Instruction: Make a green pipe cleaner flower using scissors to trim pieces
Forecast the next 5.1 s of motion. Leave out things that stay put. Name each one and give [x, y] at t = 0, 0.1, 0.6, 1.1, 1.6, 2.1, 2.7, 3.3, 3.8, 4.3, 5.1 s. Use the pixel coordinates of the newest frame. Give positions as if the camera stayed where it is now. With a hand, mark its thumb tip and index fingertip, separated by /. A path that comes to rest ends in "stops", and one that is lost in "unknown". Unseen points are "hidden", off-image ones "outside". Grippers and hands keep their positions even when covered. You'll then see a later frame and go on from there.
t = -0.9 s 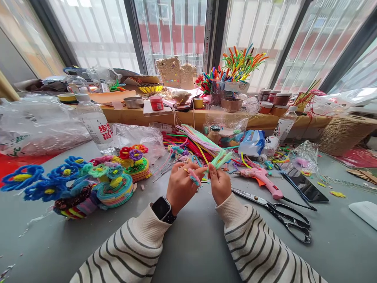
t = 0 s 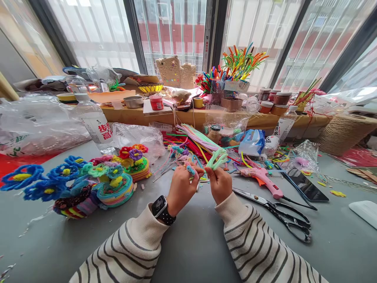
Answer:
light green pipe cleaner bundle: [215, 160] [213, 161] [207, 164] [214, 160] [213, 161] [208, 161] stops
black smartphone: [305, 185] [305, 185] [305, 185] [305, 185] [305, 185] [305, 185] [294, 174] [294, 174] [295, 176] [296, 176] [298, 183]
left hand: [199, 173]/[203, 173] [202, 175]/[204, 176] [203, 178]/[200, 183] [200, 174]/[205, 173] [200, 175]/[200, 180] [193, 168]/[195, 170] stops
right hand: [207, 168]/[206, 176] [205, 169]/[205, 177] [203, 170]/[203, 177] [206, 165]/[209, 183] [205, 166]/[210, 184] [231, 169]/[233, 171] [288, 178]/[302, 169] [288, 178]/[300, 169] [291, 178]/[302, 170] [289, 177]/[301, 169] [311, 189]/[301, 175]

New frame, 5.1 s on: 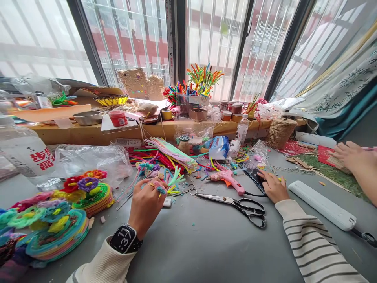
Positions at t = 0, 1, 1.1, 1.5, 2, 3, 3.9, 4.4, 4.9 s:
black smartphone: [257, 178] [256, 171] [256, 171] [257, 170] [261, 165] [172, 176] [176, 185] stops
left hand: [165, 188]/[166, 189] [164, 187]/[166, 189] [165, 188]/[166, 189] [163, 187]/[165, 188] [162, 187]/[161, 187] [164, 182]/[169, 174] stops
right hand: [265, 182]/[258, 171] [254, 178]/[266, 163] [255, 178]/[266, 163] [255, 178]/[266, 163] [258, 175]/[276, 161] [172, 197]/[187, 168] [181, 195]/[179, 190] [181, 195]/[180, 191] [189, 186]/[185, 170]

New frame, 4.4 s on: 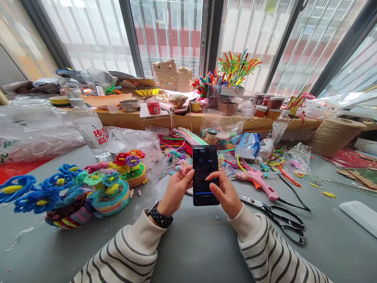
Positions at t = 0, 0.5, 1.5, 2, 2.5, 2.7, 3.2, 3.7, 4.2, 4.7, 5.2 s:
right hand: [211, 185]/[208, 180] [220, 177]/[214, 161] [221, 181]/[216, 168] [202, 191]/[209, 171] [229, 178]/[226, 160] [230, 184]/[219, 164] [229, 181]/[221, 161] [231, 182]/[219, 162] [229, 181]/[214, 170] [233, 181]/[208, 186] [233, 181]/[210, 179]

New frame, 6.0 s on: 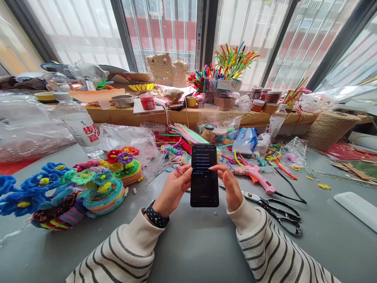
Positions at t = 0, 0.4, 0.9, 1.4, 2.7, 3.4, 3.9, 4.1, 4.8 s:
right hand: [225, 173]/[211, 171] [225, 173]/[211, 168] [225, 174]/[214, 159] [225, 174]/[212, 161] [219, 173]/[221, 155] [215, 174]/[223, 155] [220, 172]/[219, 156] [219, 172]/[218, 155] [215, 178]/[218, 156]

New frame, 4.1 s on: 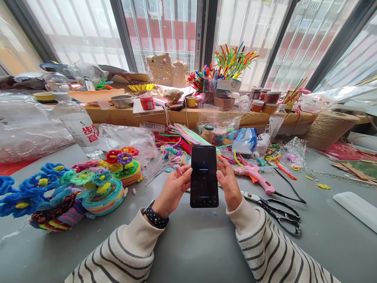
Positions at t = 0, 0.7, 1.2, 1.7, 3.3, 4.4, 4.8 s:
light green pipe cleaner bundle: hidden hidden hidden hidden [189, 170] [198, 174] [198, 173]
black smartphone: [204, 176] [204, 176] [200, 174] [198, 169] [305, 196] [316, 202] [316, 202]
left hand: [193, 170]/[198, 166] [193, 170]/[199, 165] [191, 168]/[195, 164] [193, 169]/[194, 165] [184, 170]/[182, 169] [198, 179]/[193, 183] [198, 184]/[195, 188]
right hand: [219, 172]/[218, 156] [214, 178]/[218, 156] [203, 183]/[207, 164] [190, 191]/[206, 167] [307, 198]/[317, 197] [197, 168]/[197, 176] [197, 169]/[201, 177]

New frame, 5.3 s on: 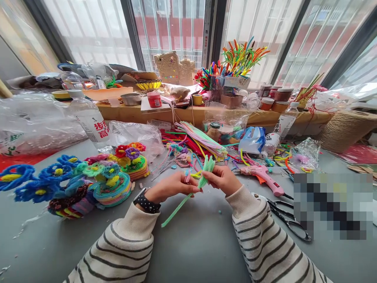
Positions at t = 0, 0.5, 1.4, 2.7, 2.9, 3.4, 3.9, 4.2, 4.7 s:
light green pipe cleaner bundle: [204, 176] [204, 173] [202, 164] [197, 169] [196, 175] [200, 183] [205, 168] [203, 171] [203, 177]
left hand: [202, 192]/[199, 195] [205, 184]/[201, 189] [194, 165]/[197, 162] [193, 165]/[193, 160] [192, 164]/[189, 157] [205, 178]/[206, 170] [200, 172]/[201, 176] [201, 176]/[202, 178] [202, 178]/[205, 181]
right hand: [202, 173]/[207, 182] [202, 170]/[204, 180] [211, 163]/[211, 164] [202, 169]/[203, 171] [200, 173]/[200, 179] [205, 168]/[205, 172] [209, 164]/[207, 172] [208, 174]/[201, 160] [208, 177]/[202, 177]

